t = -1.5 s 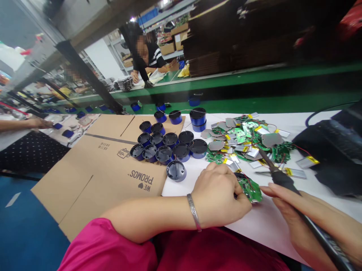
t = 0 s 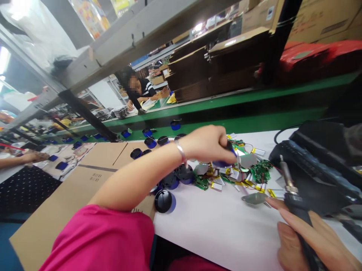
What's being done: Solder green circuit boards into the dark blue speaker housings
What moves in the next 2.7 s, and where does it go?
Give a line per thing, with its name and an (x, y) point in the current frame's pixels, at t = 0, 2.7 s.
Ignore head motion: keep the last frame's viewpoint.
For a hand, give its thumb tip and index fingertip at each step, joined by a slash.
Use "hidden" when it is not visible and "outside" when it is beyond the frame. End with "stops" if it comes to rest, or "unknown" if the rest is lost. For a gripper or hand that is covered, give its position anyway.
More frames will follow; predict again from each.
dark blue speaker housing: (225, 157) (296, 121)
green circuit board: (230, 146) (298, 113)
left hand: (234, 161)/(223, 148) (221, 168)/(228, 154)

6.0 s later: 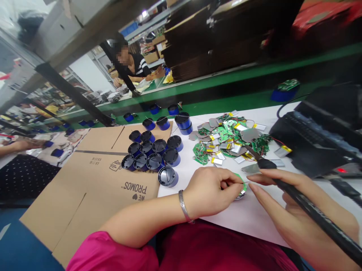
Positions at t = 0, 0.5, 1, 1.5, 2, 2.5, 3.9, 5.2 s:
black soldering iron: (291, 192) (293, 192) (292, 190) (293, 191) (276, 201) (278, 203) (275, 200) (283, 201)
dark blue speaker housing: (238, 191) (237, 189) (238, 192) (235, 189) (231, 187) (228, 189) (228, 186) (232, 186)
left hand: (242, 187)/(247, 189) (244, 186)/(247, 188) (243, 185)/(246, 189) (251, 188)/(251, 191) (239, 182)/(238, 187) (241, 194)/(240, 200) (239, 189)/(240, 193) (242, 194)/(241, 200)
right hand: (258, 186)/(264, 172) (262, 183)/(267, 172) (256, 180)/(263, 169) (261, 182)/(268, 169) (248, 193)/(250, 178) (253, 196)/(252, 184) (251, 194)/(250, 179) (256, 194)/(256, 185)

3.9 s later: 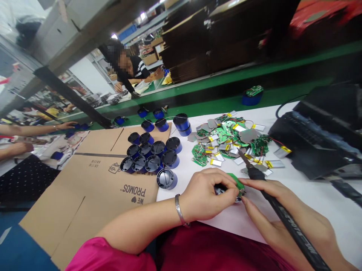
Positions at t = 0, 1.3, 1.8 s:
black soldering iron: (274, 203) (282, 205) (281, 203)
right hand: (250, 197)/(249, 182) (255, 197)/(255, 187) (256, 195)/(255, 186)

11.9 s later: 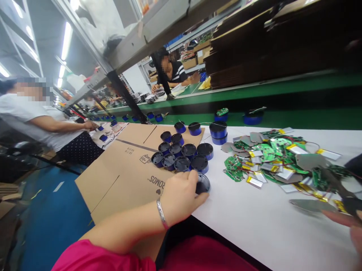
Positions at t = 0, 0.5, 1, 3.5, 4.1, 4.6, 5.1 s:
black soldering iron: hidden hidden (331, 161) outside (359, 235) (344, 248) outside
dark blue speaker housing: (201, 184) (277, 210) (276, 209) (287, 214) stops
green circuit board: hidden hidden hidden (288, 174) (291, 194) (294, 210) (297, 216)
left hand: (206, 193)/(195, 184) (282, 234)/(273, 202) (280, 236)/(271, 200) (294, 178)/(284, 155) (278, 208)/(280, 211) (293, 206)/(295, 207) (300, 210)/(306, 216)

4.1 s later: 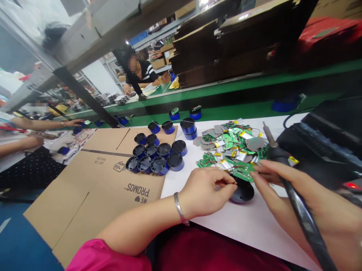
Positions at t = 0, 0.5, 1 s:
black soldering iron: (283, 194) (277, 206) (300, 192)
green circuit board: (243, 173) (247, 186) (249, 190)
left hand: (237, 187)/(238, 189) (246, 182)/(247, 183) (250, 185)/(255, 188)

